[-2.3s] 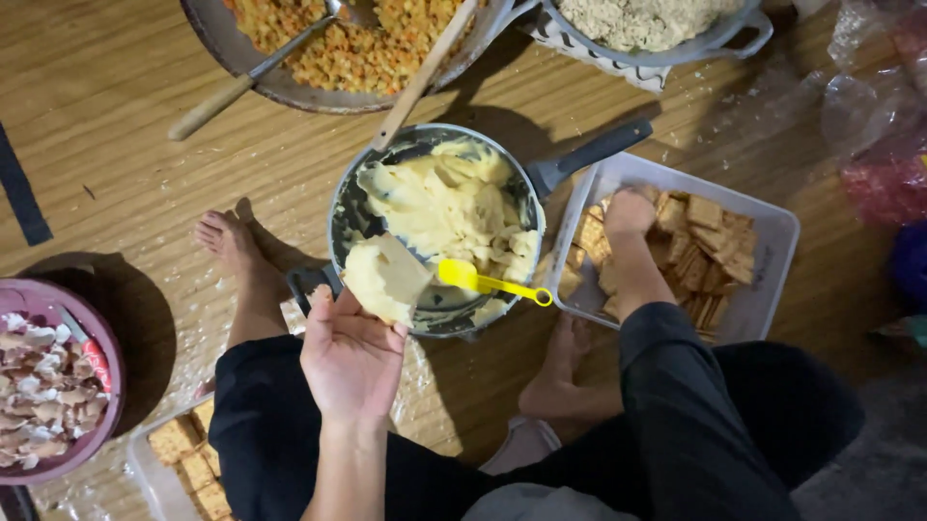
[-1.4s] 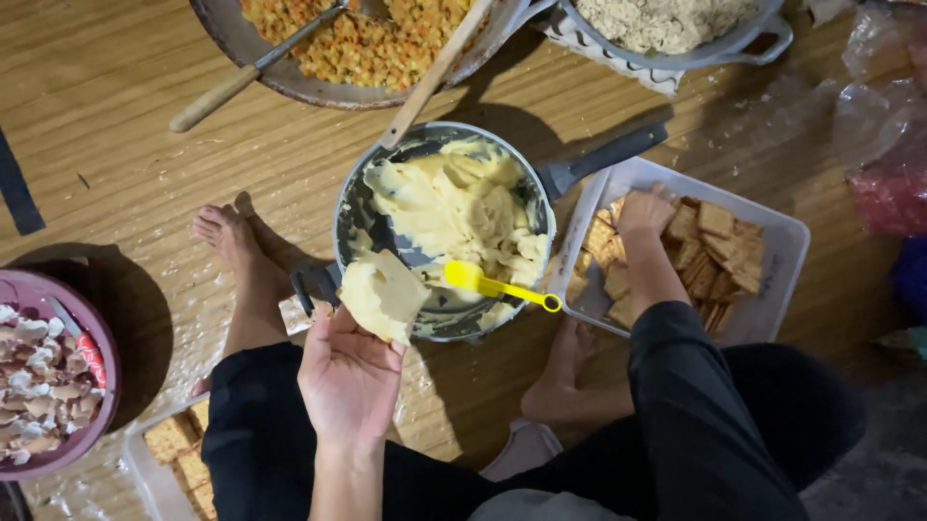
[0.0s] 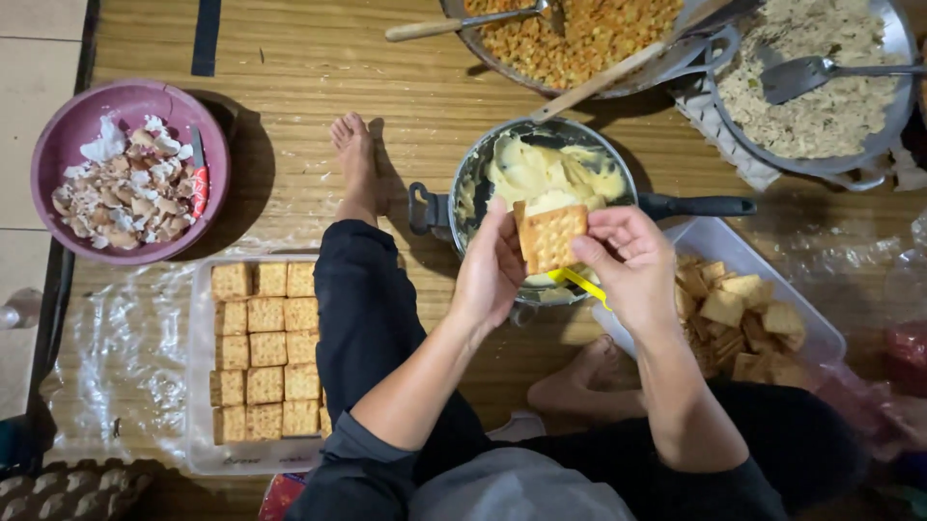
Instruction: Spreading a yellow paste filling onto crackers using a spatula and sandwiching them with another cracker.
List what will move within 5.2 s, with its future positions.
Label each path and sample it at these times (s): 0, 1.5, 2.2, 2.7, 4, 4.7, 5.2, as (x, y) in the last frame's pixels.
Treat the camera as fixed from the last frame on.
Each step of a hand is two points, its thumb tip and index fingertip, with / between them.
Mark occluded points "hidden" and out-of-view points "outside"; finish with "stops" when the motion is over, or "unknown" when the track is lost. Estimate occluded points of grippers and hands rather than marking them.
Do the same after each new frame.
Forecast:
cracker with yellow paste: (547, 224) (574, 231) (521, 215) (516, 208) (509, 181) (524, 187) (505, 180)
plain square cracker: (555, 239) (573, 248) (527, 225) (522, 218) (513, 192) (530, 198) (510, 192)
yellow spatula: (582, 284) (582, 284) (559, 274) (560, 247) (608, 291) (651, 240) (628, 268)
left hand: (507, 200)/(543, 205) (580, 251)/(570, 225) (530, 217)/(520, 213) (536, 213)/(519, 207) (530, 184)/(511, 177) (548, 199)/(523, 185) (525, 190)/(502, 181)
right hand: (576, 239)/(594, 215) (574, 257)/(588, 234) (565, 274)/(570, 276) (567, 270)/(571, 268) (609, 305)/(598, 287) (656, 247)/(659, 247) (621, 271)/(620, 281)

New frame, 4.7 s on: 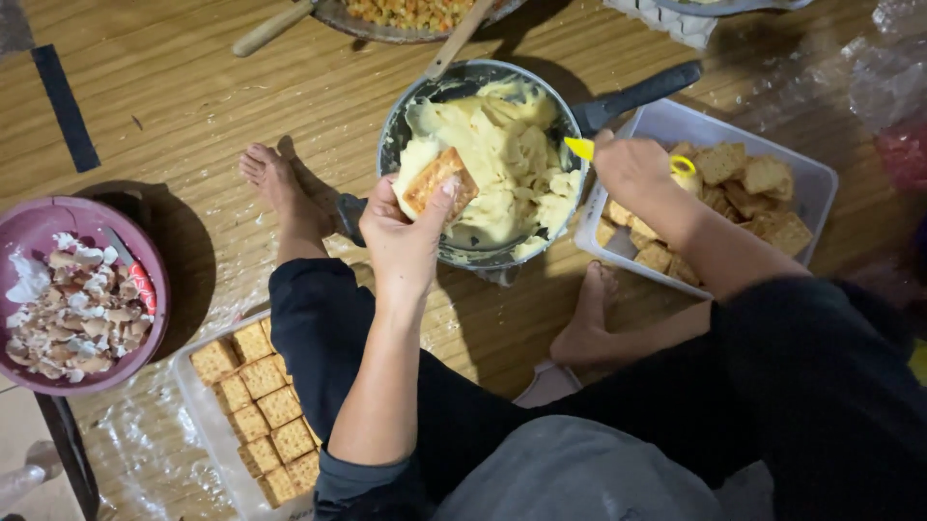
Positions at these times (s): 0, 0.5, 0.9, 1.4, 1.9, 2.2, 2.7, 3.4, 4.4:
cracker with yellow paste: (429, 177) (404, 180) (392, 188) (416, 178) (450, 186) (458, 187) (465, 195) (472, 194) (474, 198)
plain square cracker: (440, 185) (414, 190) (403, 196) (428, 186) (460, 197) (466, 201) (466, 208) (474, 206) (474, 208)
yellow spatula: (604, 153) (593, 189) (540, 248) (553, 190) (577, 201) (596, 164) (535, 199) (544, 184) (552, 190)
left hand: (458, 181)/(429, 174) (428, 182)/(403, 180) (416, 192)/(392, 191) (444, 183)/(420, 180) (478, 197)/(444, 176) (483, 201)/(455, 170) (479, 213)/(461, 169) (481, 212)/(467, 177) (488, 211)/(474, 177)
right hand: (611, 159)/(614, 157) (586, 196)/(590, 204) (531, 248)/(547, 261) (563, 208)/(562, 199) (576, 215)/(580, 201) (587, 169)/(596, 182) (526, 202)/(546, 200) (531, 188)/(553, 186) (537, 191)/(557, 192)

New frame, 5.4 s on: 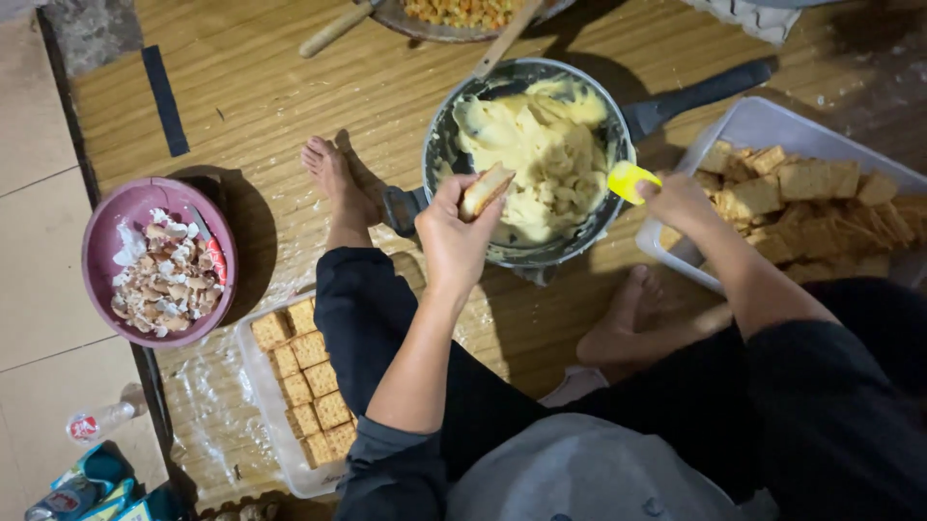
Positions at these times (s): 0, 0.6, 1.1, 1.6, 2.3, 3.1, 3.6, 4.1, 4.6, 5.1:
cracker with yellow paste: (482, 188) (494, 200) (496, 199) (496, 201) (495, 196) (478, 187) (483, 191) (488, 206) (502, 197) (478, 194)
plain square cracker: (491, 197) (496, 212) (504, 207) (495, 204) (497, 207) (479, 193) (492, 200) (492, 216) (508, 206) (477, 197)
yellow spatula: (649, 188) (569, 204) (601, 177) (683, 187) (569, 191) (633, 177) (649, 166) (557, 203) (609, 159) (660, 195)
left hand: (500, 201)/(482, 180) (510, 211)/(495, 184) (519, 208)/(501, 188) (507, 206)/(484, 192) (510, 205)/(501, 174) (492, 190)/(469, 170) (507, 198)/(487, 174) (505, 202)/(494, 177) (520, 204)/(500, 182) (502, 192)/(474, 178)
right hand: (641, 184)/(658, 191) (552, 205)/(575, 204) (589, 176)/(609, 178) (665, 180)/(691, 181) (553, 194)/(579, 201) (630, 171)/(641, 189) (629, 161)/(659, 154) (545, 211)/(575, 208) (596, 161)/(616, 166) (651, 186)/(674, 195)

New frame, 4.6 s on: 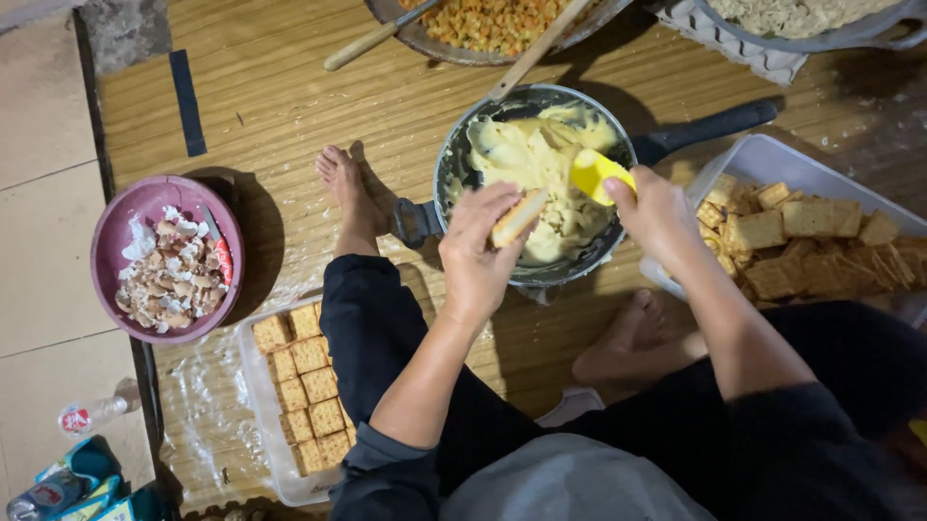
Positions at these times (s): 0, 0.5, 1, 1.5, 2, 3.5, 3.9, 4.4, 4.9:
cracker with yellow paste: (517, 214) (492, 210) (500, 211) (508, 213) (515, 214) (504, 204) (512, 215) (489, 203) (504, 207)
plain square cracker: (523, 223) (491, 213) (505, 221) (513, 223) (520, 224) (511, 213) (501, 210) (488, 207) (509, 217)
yellow spatula: (620, 184) (668, 221) (625, 187) (586, 209) (599, 211) (640, 189) (576, 217) (642, 214) (632, 190)
left hand: (534, 222)/(517, 199) (516, 210)/(489, 195) (533, 227)/(506, 199) (531, 222)/(513, 198) (538, 220)/(519, 201) (525, 216)/(502, 195) (522, 221)/(521, 199) (513, 208)/(488, 189) (529, 221)/(505, 197)
right hand: (608, 185)/(627, 190) (659, 212)/(682, 222) (614, 186)/(633, 207) (567, 210)/(593, 225) (582, 212)/(608, 228) (626, 189)/(649, 198) (558, 215)/(585, 225) (631, 203)/(645, 218) (609, 195)/(630, 211)

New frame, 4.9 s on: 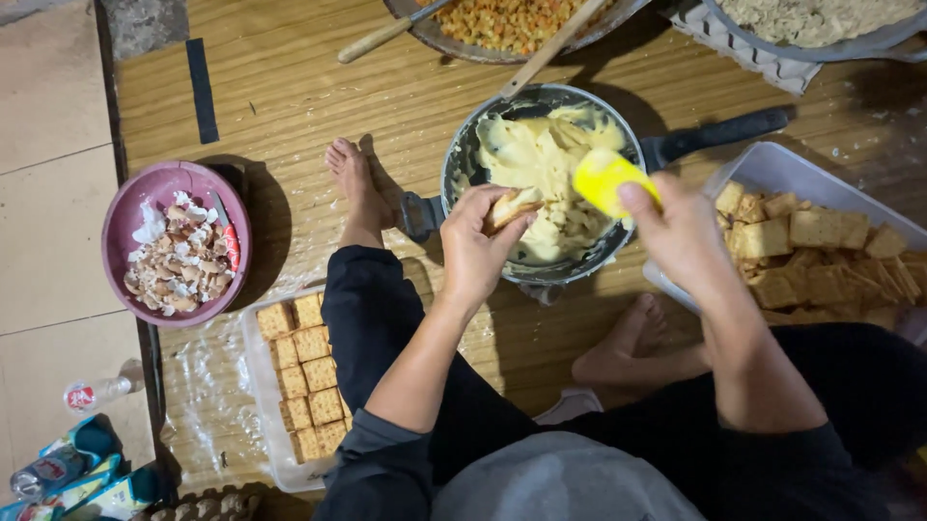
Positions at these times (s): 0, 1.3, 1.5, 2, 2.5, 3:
cracker with yellow paste: (511, 204) (508, 222) (507, 228) (522, 242) (525, 249) (533, 259)
plain square cracker: (516, 214) (495, 221) (495, 228) (510, 249) (516, 256) (526, 266)
yellow spatula: (639, 192) (638, 183) (629, 199) (612, 218) stops
left hand: (535, 219)/(512, 194) (493, 209)/(509, 187) (500, 220)/(517, 197) (516, 247)/(527, 217) (528, 261)/(528, 235) (543, 277)/(533, 242)
right hand: (616, 197)/(636, 214) (641, 193)/(644, 187) (630, 205)/(635, 195) (608, 222)/(625, 212) (606, 222)/(625, 215) (602, 221)/(619, 210)

